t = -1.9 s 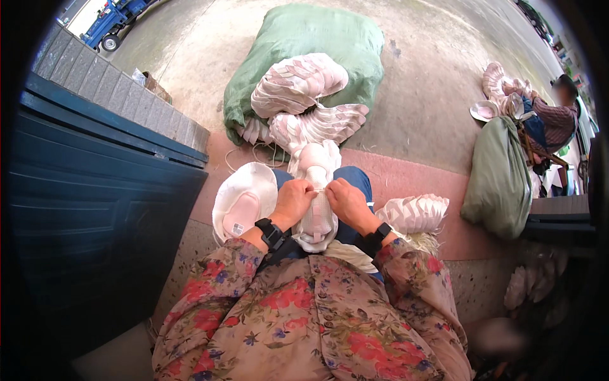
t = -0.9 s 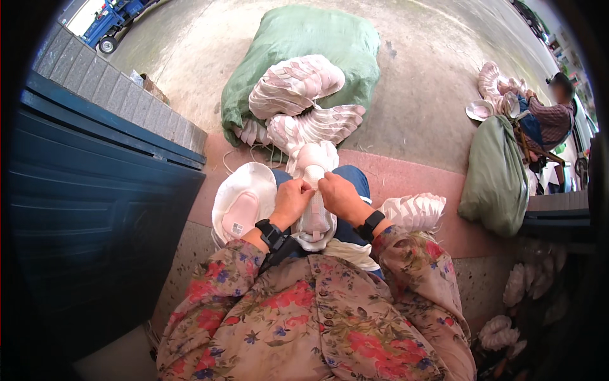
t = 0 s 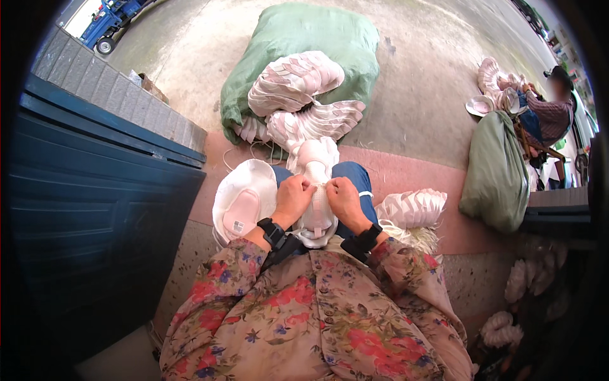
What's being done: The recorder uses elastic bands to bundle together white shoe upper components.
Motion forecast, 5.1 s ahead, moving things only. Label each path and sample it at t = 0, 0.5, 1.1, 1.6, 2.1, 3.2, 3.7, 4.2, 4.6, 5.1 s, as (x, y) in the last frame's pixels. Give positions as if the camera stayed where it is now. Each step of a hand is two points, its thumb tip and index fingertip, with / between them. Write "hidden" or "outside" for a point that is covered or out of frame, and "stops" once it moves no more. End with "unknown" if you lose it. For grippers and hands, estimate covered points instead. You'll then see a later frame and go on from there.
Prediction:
white flat shoelace: (321, 185) (318, 186) (316, 180) (317, 185) (347, 193) (328, 185) (325, 185) (320, 188) (316, 186) (325, 184)
left hand: (315, 189)/(307, 187) (315, 187)/(307, 185) (311, 187)/(309, 183) (87, 173)/(90, 170) (62, 171)/(65, 174) (320, 183)/(323, 187) (320, 186)/(321, 188) (319, 188)/(319, 189) (304, 183)/(306, 175) (321, 196)/(314, 197)
right hand: (330, 186)/(330, 189) (325, 186)/(324, 186) (320, 187)/(316, 179) (447, 185)/(441, 180) (559, 208)/(561, 198) (338, 193)/(337, 192) (336, 190)/(334, 189) (329, 193)/(329, 191) (326, 195)/(332, 189) (329, 199)/(328, 196)

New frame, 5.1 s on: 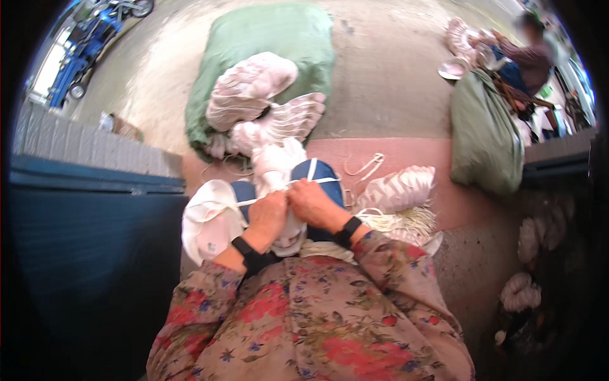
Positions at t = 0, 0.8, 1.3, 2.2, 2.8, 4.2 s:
white flat shoelace: (288, 188) (279, 195) (262, 188) (278, 194) (268, 195) (276, 193)
white and pink shoe upper: (290, 223) (281, 215) (280, 219) (279, 217) (273, 227) (272, 228)
left hand: (286, 202)/(280, 203) (255, 211)/(253, 201) (261, 204)/(261, 206) (268, 196)/(264, 199) (267, 204)/(266, 204) (268, 193)/(269, 191)
right hand: (295, 202)/(295, 199) (288, 209)/(289, 208) (273, 191)/(281, 186) (285, 183)/(289, 190) (276, 207)/(279, 205) (278, 187)/(273, 184)

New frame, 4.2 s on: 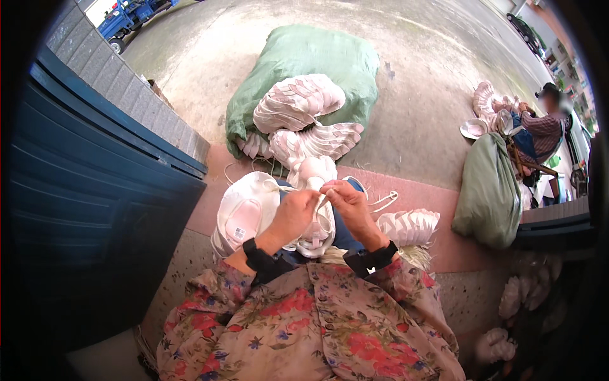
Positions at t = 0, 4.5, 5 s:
white flat shoelace: (323, 197) (346, 193) (344, 178)
left hand: (315, 195)/(314, 195) (304, 203)/(302, 201) (324, 192)/(324, 189)

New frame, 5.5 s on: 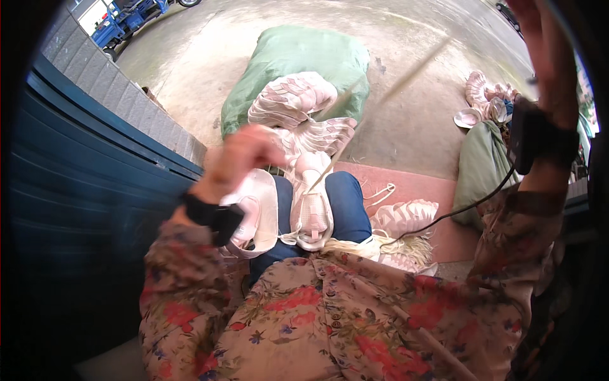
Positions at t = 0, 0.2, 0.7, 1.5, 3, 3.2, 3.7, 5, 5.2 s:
white flat shoelace: (319, 179) (310, 190) (314, 200) (309, 194) (322, 188) (325, 178) (349, 192) (337, 194) (350, 191)
left hand: (263, 146)/(265, 156) (106, 163)/(105, 177) (298, 201)/(299, 203) (290, 200)/(289, 201) (311, 190)/(310, 187) (322, 179)/(319, 175) (300, 185)/(304, 174) (314, 193)/(315, 190) (337, 199)/(340, 197)

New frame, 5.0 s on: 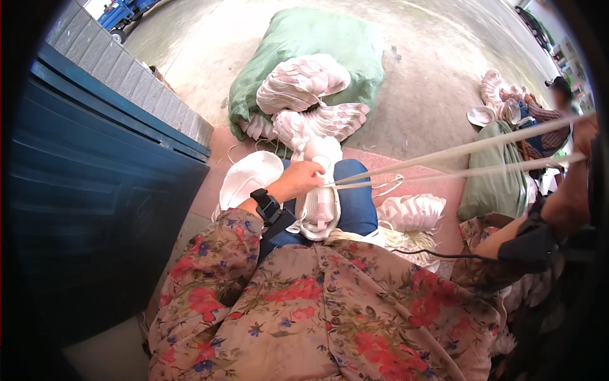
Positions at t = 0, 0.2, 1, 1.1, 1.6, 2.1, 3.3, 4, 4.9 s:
white flat shoelace: (344, 184) (358, 185) (321, 192) (322, 192) (314, 188) (320, 189) stops
left hand: (320, 181)/(321, 178) (344, 190)/(347, 187) (297, 180)/(299, 183) (305, 192)/(304, 195) (295, 195)/(292, 197) (304, 203)/(304, 201) (318, 176)/(318, 174) (306, 203)/(306, 203) (317, 201)/(317, 187)

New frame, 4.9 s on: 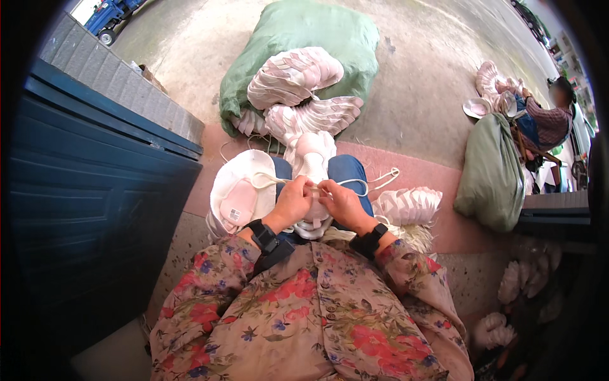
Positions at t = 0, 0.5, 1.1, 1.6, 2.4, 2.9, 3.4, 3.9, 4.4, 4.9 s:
white flat shoelace: (315, 186) (316, 187) (308, 185) (305, 186) (303, 187) (297, 190) (317, 199) (318, 199) (317, 199) (331, 201)
left hand: (311, 198)/(311, 184) (314, 205)/(315, 200) (310, 214)/(312, 208) (294, 194)/(300, 182) (212, 165)/(216, 162) (129, 147)/(129, 135) (306, 183)/(300, 176) (310, 184)/(304, 182) (308, 177)/(310, 177) (293, 172)/(293, 176)
right hand: (324, 197)/(323, 186) (336, 186)/(335, 186) (323, 198)/(320, 196) (320, 195)/(317, 185) (341, 181)/(337, 181) (333, 192)/(328, 186) (330, 219)/(335, 219) (339, 219)/(340, 221) (350, 218)/(347, 221) (485, 220)/(478, 232)

